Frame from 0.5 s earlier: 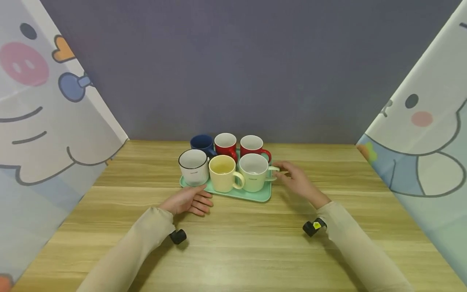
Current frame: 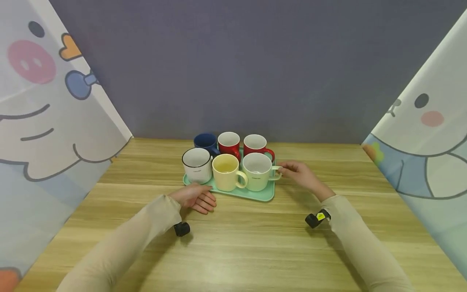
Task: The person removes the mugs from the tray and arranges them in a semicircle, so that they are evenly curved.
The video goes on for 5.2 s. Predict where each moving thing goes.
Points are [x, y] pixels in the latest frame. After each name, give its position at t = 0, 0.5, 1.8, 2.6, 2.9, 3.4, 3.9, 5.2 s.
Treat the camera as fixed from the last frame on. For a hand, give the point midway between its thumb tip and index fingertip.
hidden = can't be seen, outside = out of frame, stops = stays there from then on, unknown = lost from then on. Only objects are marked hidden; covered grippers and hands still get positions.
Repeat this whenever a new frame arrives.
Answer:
pale green mug: [257, 171] [257, 171] [285, 160] [296, 158] [297, 161] stops
right hand: [279, 170] [280, 172] [312, 164] [322, 163] [320, 166] [321, 168] [324, 165] [261, 169]

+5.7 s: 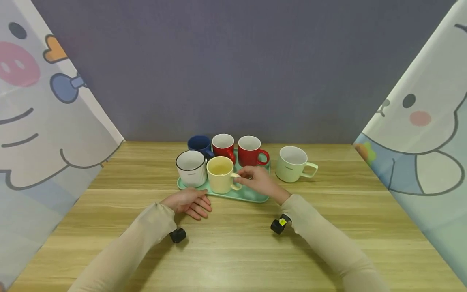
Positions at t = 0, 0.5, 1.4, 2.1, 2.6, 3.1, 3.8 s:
yellow mug: [220, 174] [221, 174] [236, 171] [268, 142] [291, 131] [306, 130] [313, 145]
right hand: [235, 180] [234, 181] [252, 175] [288, 147] [310, 137] [324, 137] [327, 154]

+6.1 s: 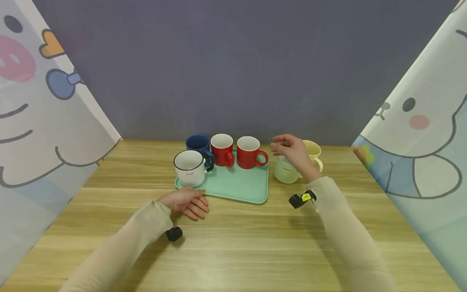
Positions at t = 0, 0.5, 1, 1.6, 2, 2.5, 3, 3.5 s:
white mug with black rim: [190, 168] [190, 168] [190, 168] [189, 169] [189, 170] [199, 159] [224, 144] [266, 131]
right hand: [273, 142] [228, 154] [208, 157] [204, 167] [203, 168] [216, 157] [244, 143] [289, 133]

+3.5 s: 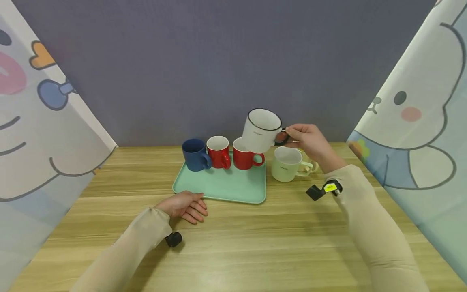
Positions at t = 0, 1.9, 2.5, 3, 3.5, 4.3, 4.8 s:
white mug with black rim: [261, 131] [339, 147] [332, 154] [326, 160] stops
right hand: [284, 132] [363, 153] unknown

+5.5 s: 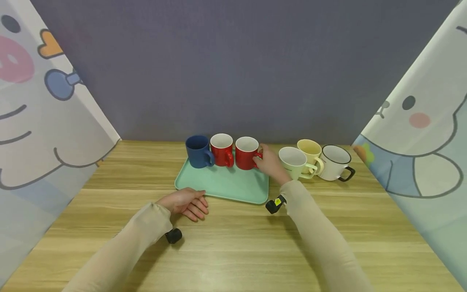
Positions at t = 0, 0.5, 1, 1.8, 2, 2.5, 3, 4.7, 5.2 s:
red mug: [247, 153] [245, 154] [245, 154] [246, 154] [249, 148] [265, 130] [302, 122] [377, 166] [368, 174]
right hand: [257, 152] [254, 160] [254, 161] [258, 157] [261, 150] [281, 135] [320, 126] [397, 176] [392, 187]

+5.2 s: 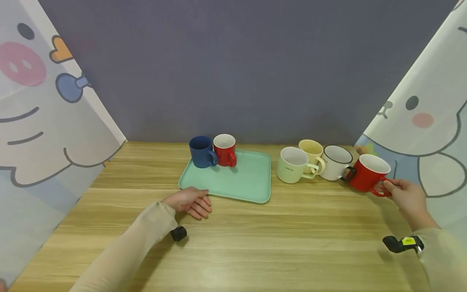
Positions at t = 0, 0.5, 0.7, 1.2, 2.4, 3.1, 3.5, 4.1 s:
right hand: [394, 186] [387, 189] [383, 190] [394, 180] [253, 165] [229, 158] [230, 157] [236, 158]

